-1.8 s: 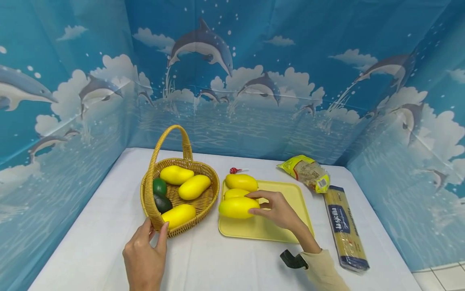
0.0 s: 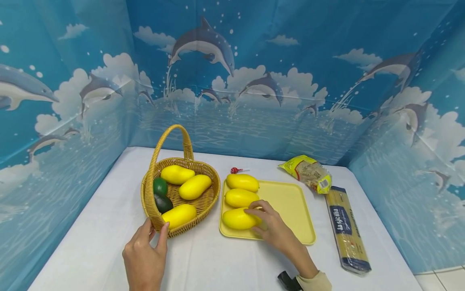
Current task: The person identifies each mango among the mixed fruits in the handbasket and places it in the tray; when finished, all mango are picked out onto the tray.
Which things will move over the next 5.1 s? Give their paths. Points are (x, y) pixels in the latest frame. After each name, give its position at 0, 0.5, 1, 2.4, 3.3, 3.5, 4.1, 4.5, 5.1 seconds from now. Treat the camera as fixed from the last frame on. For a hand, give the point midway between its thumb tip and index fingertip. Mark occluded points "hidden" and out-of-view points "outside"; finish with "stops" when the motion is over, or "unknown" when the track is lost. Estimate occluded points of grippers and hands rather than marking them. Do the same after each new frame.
right hand: (255, 221) (254, 222) (250, 216) (186, 170) (183, 172) (184, 174) (184, 176) (184, 176) (189, 174)

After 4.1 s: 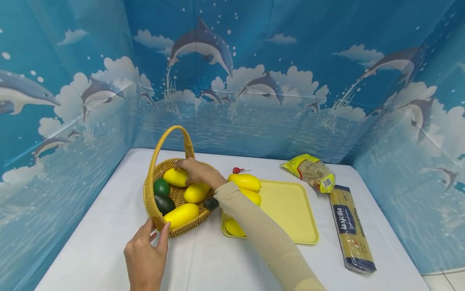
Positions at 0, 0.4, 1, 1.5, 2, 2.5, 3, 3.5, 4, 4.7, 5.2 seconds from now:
yellow mango: (176, 177) (176, 177) (180, 177) (188, 175) (197, 172) (214, 170) (246, 177) (270, 178) (282, 181) (282, 188) (279, 188)
right hand: (186, 176) (185, 176) (190, 175) (197, 173) (207, 171) (224, 170) (258, 176) (283, 179) (295, 181) (295, 185) (293, 186)

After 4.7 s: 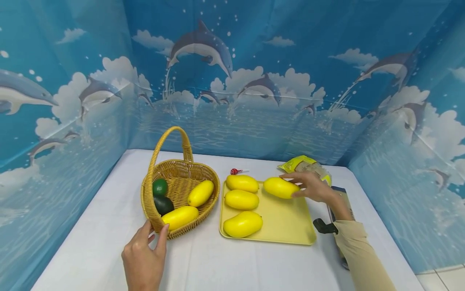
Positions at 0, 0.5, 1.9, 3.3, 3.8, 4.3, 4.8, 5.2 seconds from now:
right hand: (293, 186) (291, 186) (292, 183) (258, 177) (224, 182) (194, 188) (178, 196) (169, 198)

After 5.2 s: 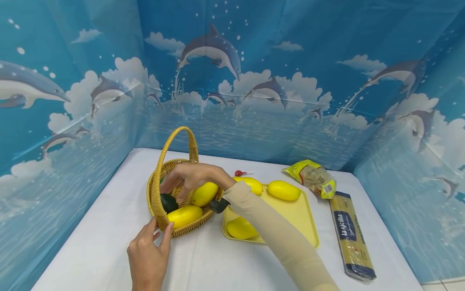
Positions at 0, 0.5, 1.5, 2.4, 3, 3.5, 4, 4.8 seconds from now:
yellow mango: (185, 217) (185, 217) (185, 216) (183, 213) (183, 202) (197, 196) (220, 196) (263, 193)
right hand: (175, 196) (176, 204) (181, 214) (181, 209) (183, 197) (197, 191) (219, 190) (265, 188)

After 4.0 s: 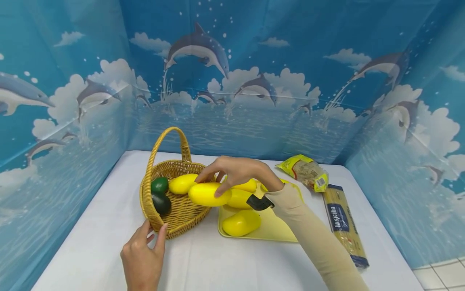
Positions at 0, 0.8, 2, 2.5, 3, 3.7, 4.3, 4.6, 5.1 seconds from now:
yellow mango: (210, 194) (253, 189) (281, 204) (281, 205) (282, 201) (270, 219) stops
right hand: (211, 189) (257, 184) (284, 201) (284, 202) (286, 196) (283, 192) (265, 180) (250, 172) (217, 166)

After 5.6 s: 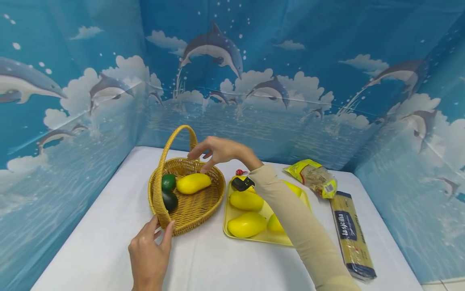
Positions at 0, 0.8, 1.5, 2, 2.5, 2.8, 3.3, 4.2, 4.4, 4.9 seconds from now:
yellow mango: (193, 184) (194, 184) (196, 188) (197, 184) (204, 180) (215, 176) (249, 175) (282, 191) (284, 194) (282, 197)
right hand: (201, 165) (195, 173) (200, 183) (201, 181) (208, 177) (221, 173) (255, 171) (290, 190) (292, 193) (290, 198)

